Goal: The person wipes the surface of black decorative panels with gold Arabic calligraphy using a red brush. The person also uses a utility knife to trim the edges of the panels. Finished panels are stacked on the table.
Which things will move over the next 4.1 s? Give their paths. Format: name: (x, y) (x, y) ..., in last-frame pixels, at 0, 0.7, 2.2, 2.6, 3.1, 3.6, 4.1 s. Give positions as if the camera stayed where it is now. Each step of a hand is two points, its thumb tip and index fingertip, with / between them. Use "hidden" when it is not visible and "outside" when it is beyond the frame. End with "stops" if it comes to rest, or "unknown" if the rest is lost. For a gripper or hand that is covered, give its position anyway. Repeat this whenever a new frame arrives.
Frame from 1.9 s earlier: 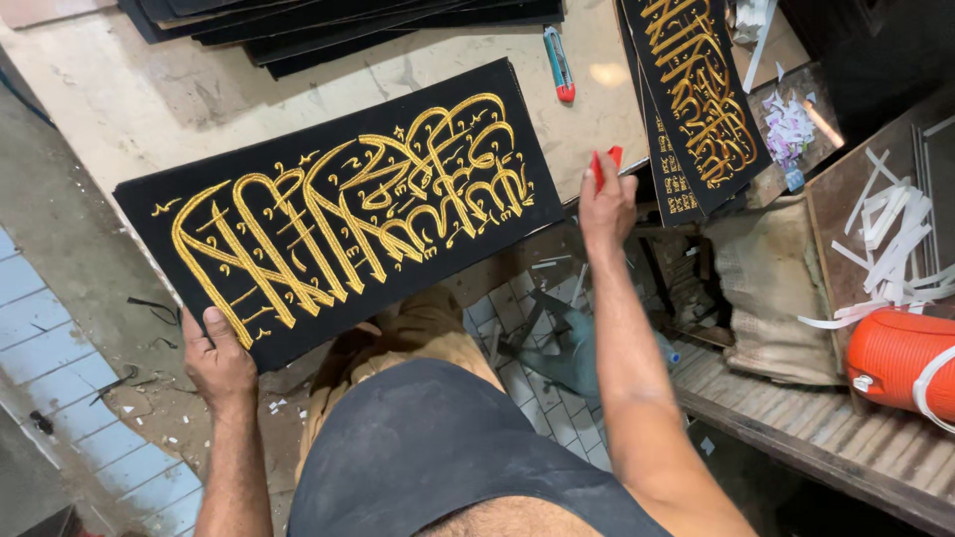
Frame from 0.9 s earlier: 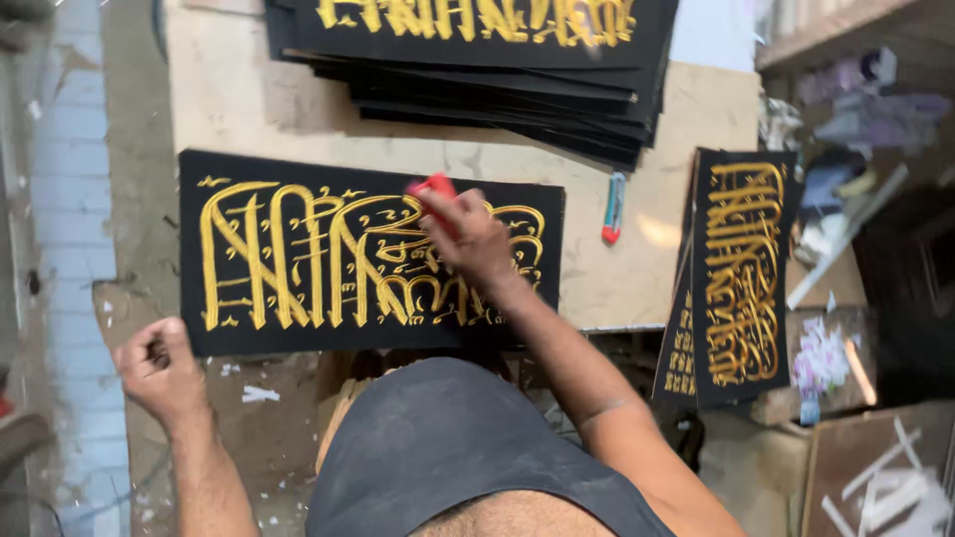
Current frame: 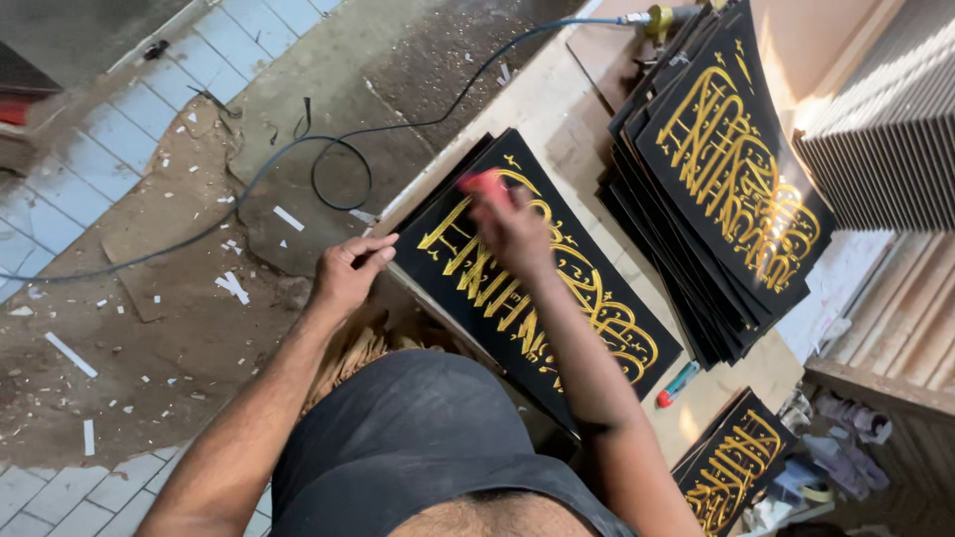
red brush: (485, 188) (495, 179) (551, 524) (550, 529) (568, 498) (549, 156) (720, 362)
black panel with gold calligraphy: (534, 276) (534, 269) (615, 306) (833, 254) (824, 185) stops
black panel with gold calligraphy: hidden hidden hidden (646, 331) (564, 252) (560, 250) (545, 251)
left hand: (391, 252)/(393, 238) (395, 259)/(398, 247) (582, 308)/(574, 265) (791, 235)/(775, 215) (521, 169)/(527, 134) (482, 158)/(484, 132) (484, 161)/(485, 140)
right hand: (479, 218)/(479, 196) (482, 212)/(486, 183) (548, 515)/(559, 513) (544, 522)/(554, 524) (558, 484)/(576, 488) (518, 180)/(550, 148) (703, 342)/(712, 344)

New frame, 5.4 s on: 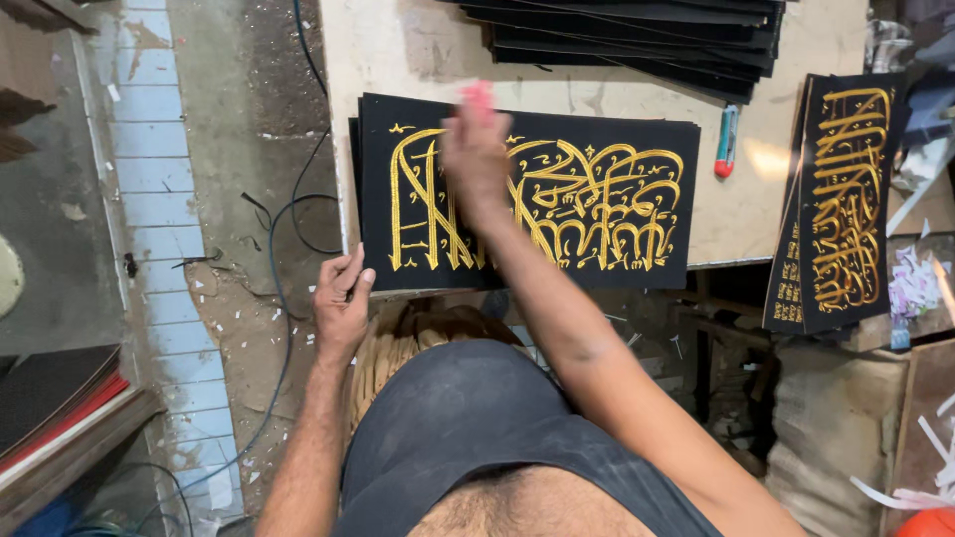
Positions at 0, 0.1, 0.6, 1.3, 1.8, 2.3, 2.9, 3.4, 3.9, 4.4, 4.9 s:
red brush: (477, 103) (299, 148) (392, 283) (722, 399) (666, 442) (642, 467) (714, 233) (532, 140) (473, 208) (740, 226) (363, 306)
black panel with gold calligraphy: (528, 197) (532, 195) (516, 202) (435, 170) (713, 102) outside stops
black calligraphy panel with white medallions: hidden hidden hidden hidden (651, 241) (651, 241) (529, 208) (516, 202) (516, 187) (514, 183) (504, 187)
left hand: (371, 275)/(361, 250) (371, 275)/(362, 253) (362, 276)/(355, 253) (517, 255)/(493, 213) (877, 171)/(852, 148) (697, 262)/(700, 253) (389, 215)/(357, 189) (371, 202)/(355, 175) (371, 199)/(351, 177) (373, 201)/(352, 170) (325, 228)/(333, 206)
right hand: (456, 127)/(461, 109) (320, 178)/(309, 149) (407, 306)/(388, 295) (717, 394)/(724, 393) (663, 438)/(666, 436) (643, 458)/(644, 457) (696, 252)/(710, 232) (520, 173)/(531, 144) (489, 232)/(491, 205) (712, 234)/(731, 225) (390, 331)/(381, 321)

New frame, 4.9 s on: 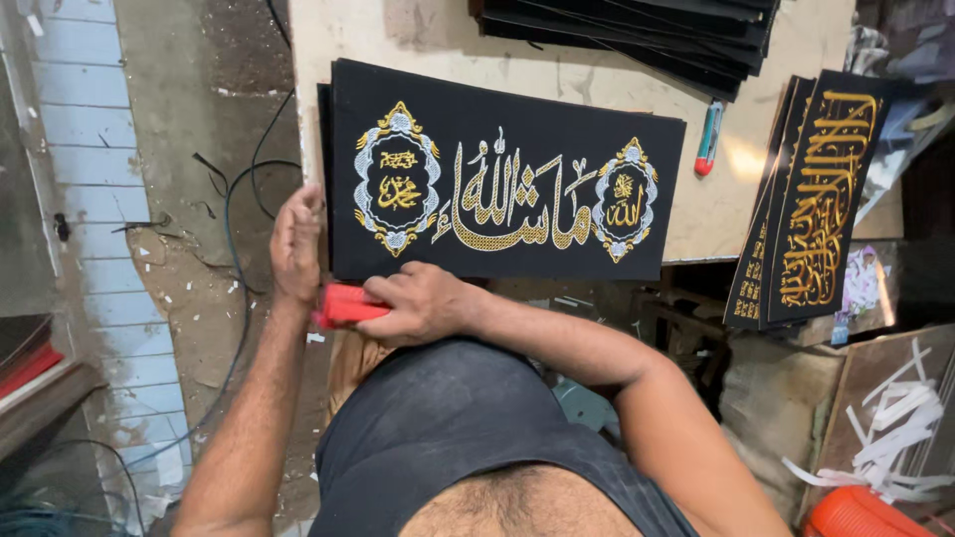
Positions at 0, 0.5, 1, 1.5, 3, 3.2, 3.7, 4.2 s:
red brush: (348, 306) outside (737, 166) (680, 360) (609, 116) (723, 160) (669, 249) (560, 137)
black calligraphy panel with white medallions: (504, 182) (513, 189) (503, 183) (568, 106) outside stops
black calligraphy panel with white medallions: hidden hidden hidden (581, 247) (487, 180) (486, 180) (498, 162) (505, 162)
left hand: (305, 214)/(315, 188) (339, 257)/(328, 242) (341, 248)/(331, 234) (423, 140)/(417, 107) (340, 159)/(326, 130) (346, 156)/(333, 126) (358, 152)/(347, 123) (347, 150)/(336, 120)
right hand: (376, 333)/(368, 323) (345, 35)/(338, 3) (715, 165)/(726, 162) (671, 358)/(682, 350) (582, 137)/(602, 118) (700, 155)/(711, 148) (639, 254)/(657, 243) (541, 174)/(547, 153)

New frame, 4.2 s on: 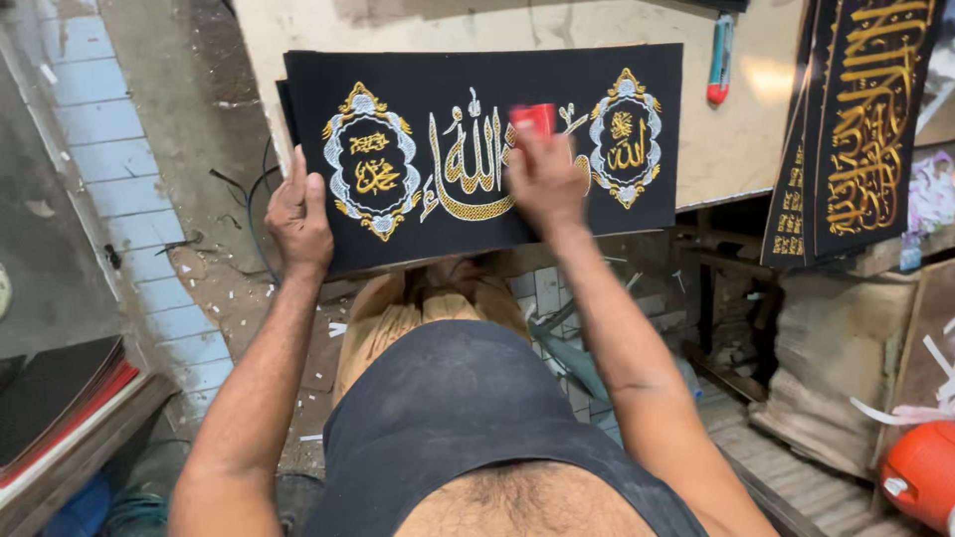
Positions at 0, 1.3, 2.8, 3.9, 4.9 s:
red brush: (531, 124) (574, 91) (658, 336) (427, 166) (392, 272)
black calligraphy panel with white medallions: (485, 157) (485, 151) outside stops
left hand: (313, 180)/(297, 152) (331, 266)/(321, 250) (395, 131)/(338, 114) (344, 191)/(312, 162) (330, 197)/(320, 165)
right hand: (518, 166)/(521, 143) (564, 135)/(566, 115) (655, 314)/(652, 318) (441, 197)/(427, 176) (424, 287)/(402, 278)

